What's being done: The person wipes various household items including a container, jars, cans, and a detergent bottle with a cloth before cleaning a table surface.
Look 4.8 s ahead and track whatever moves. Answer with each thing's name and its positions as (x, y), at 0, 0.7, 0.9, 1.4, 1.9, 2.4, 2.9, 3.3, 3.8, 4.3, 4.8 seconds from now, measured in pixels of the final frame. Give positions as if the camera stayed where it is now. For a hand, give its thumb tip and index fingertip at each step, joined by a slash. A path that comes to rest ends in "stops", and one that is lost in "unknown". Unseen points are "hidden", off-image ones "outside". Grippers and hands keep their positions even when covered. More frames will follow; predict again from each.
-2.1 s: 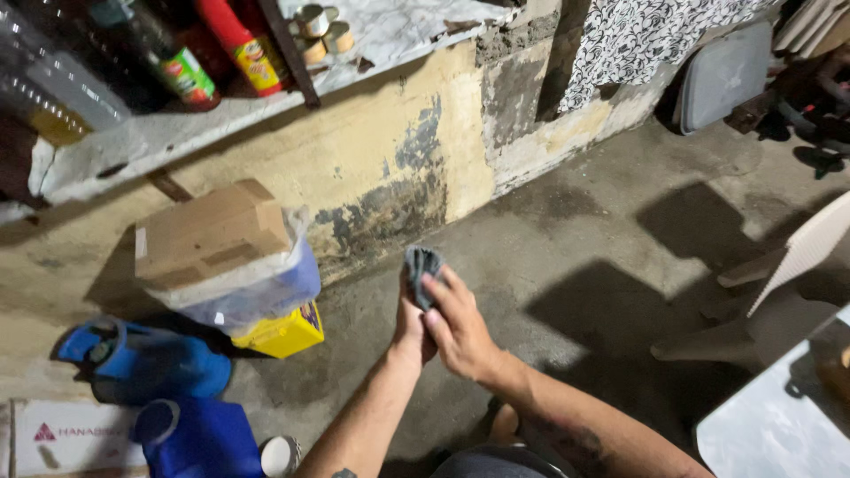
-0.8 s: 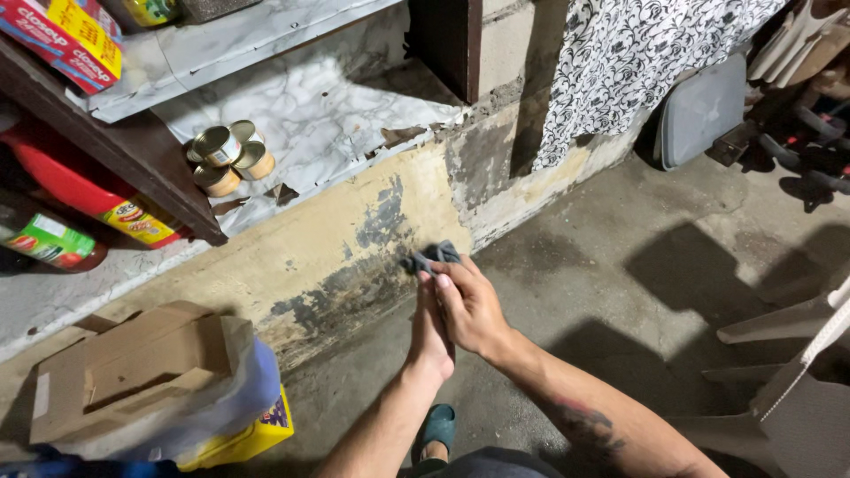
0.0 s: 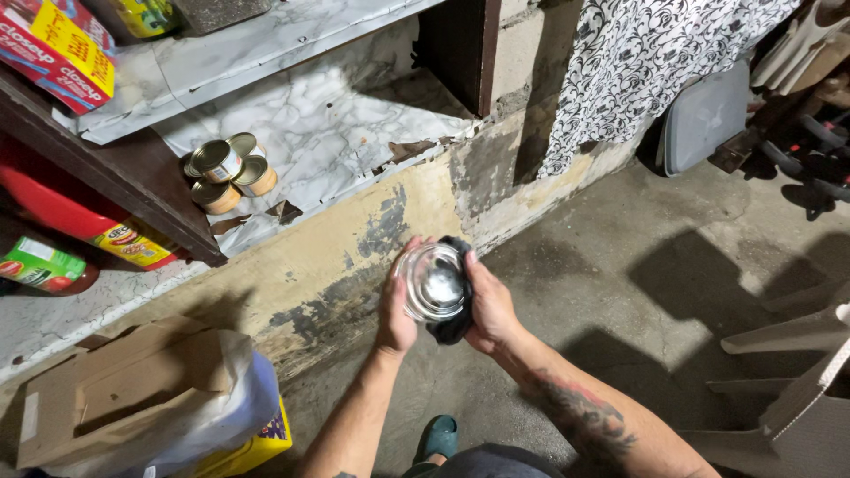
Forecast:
dark gray cloth: (454, 308) (415, 268) (410, 277) (447, 290) (486, 333) (553, 371) outside outside outside outside outside
round clear glass ashtray: (433, 281) (389, 264) (371, 256) (337, 173) hidden hidden hidden hidden hidden hidden hidden
left hand: (397, 278)/(413, 238) (406, 260)/(408, 244) (389, 249)/(387, 235) (378, 188)/(330, 142) (353, 159)/(313, 98) (514, 296)/(519, 257) outside outside outside outside outside
right hand: (475, 256)/(445, 255) (426, 296)/(412, 290) (396, 300)/(406, 300) (459, 262)/(445, 260) (492, 308)/(487, 311) (574, 355)/(565, 349) outside outside outside outside outside

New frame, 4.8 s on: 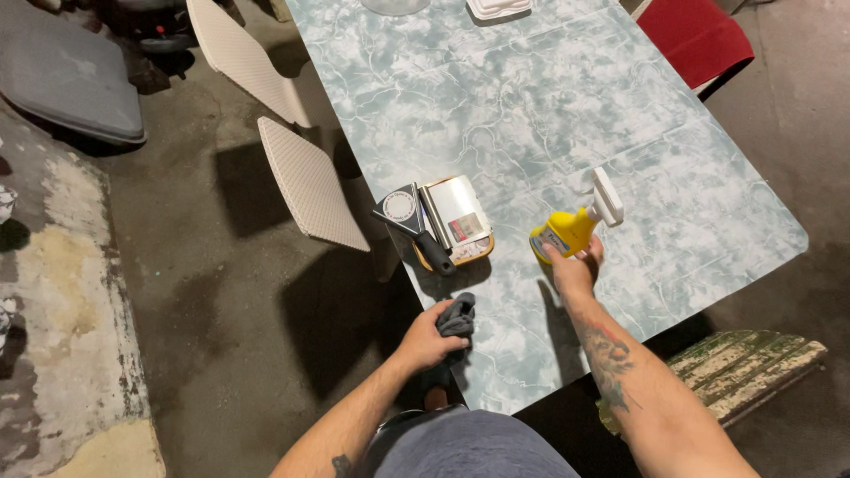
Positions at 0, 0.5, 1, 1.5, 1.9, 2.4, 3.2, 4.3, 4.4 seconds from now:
dark gray cloth: (457, 319) (493, 308) (492, 283) (482, 278) (485, 284) (485, 334) (359, 474) outside outside
orange container holding a black scraper and flat items: (445, 227) (445, 227) (442, 216) (438, 218) (444, 231) (429, 310) outside hidden hidden
left hand: (466, 344)/(462, 306) (488, 300)/(488, 296) (423, 262)/(422, 257) (426, 258)/(422, 249) (426, 268)/(423, 261) (406, 337)/(395, 326) outside outside outside
right hand: (549, 248)/(586, 236) (496, 296)/(500, 281) (496, 247)/(493, 250) (487, 246)/(484, 244) (492, 254)/(485, 253) (479, 296)/(467, 298) (316, 457)/(309, 448) outside outside

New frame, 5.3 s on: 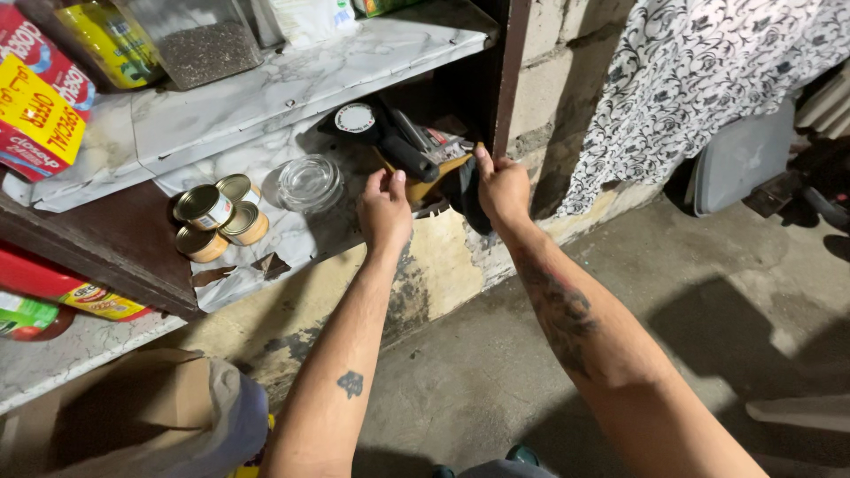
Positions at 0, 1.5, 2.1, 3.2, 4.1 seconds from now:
dark gray cloth: (469, 197) outside outside outside outside
left hand: (401, 173)/(387, 172) outside outside outside outside
right hand: (478, 149)/(482, 175) outside outside outside outside

